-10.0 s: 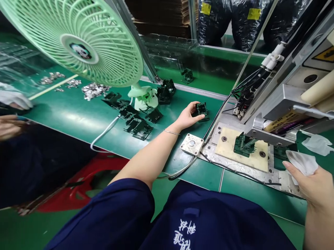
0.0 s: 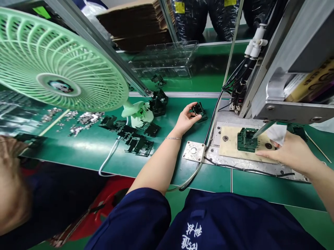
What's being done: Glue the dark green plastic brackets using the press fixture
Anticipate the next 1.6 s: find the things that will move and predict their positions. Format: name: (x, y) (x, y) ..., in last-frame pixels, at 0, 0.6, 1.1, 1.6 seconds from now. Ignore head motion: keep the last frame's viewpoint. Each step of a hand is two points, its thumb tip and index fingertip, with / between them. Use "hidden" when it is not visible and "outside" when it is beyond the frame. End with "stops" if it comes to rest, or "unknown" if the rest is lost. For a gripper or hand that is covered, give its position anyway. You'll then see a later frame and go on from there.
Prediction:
dark green plastic bracket: (198, 110) (209, 120) (251, 142) (252, 140)
dark green plastic bracket: (247, 140) (258, 165) (296, 200) hidden
white wiping cloth: (277, 133) (286, 171) (325, 197) hidden
left hand: (202, 116)/(196, 103) (207, 114)/(202, 116) (255, 152)/(246, 132) (222, 157)/(220, 140)
right hand: (257, 150)/(271, 142) (255, 153)/(274, 156) (301, 196)/(320, 208) unknown

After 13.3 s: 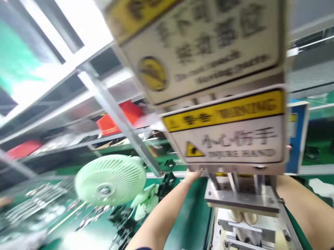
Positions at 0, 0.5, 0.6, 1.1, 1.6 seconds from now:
dark green plastic bracket: hidden (196, 157) (197, 156) (196, 198) outside

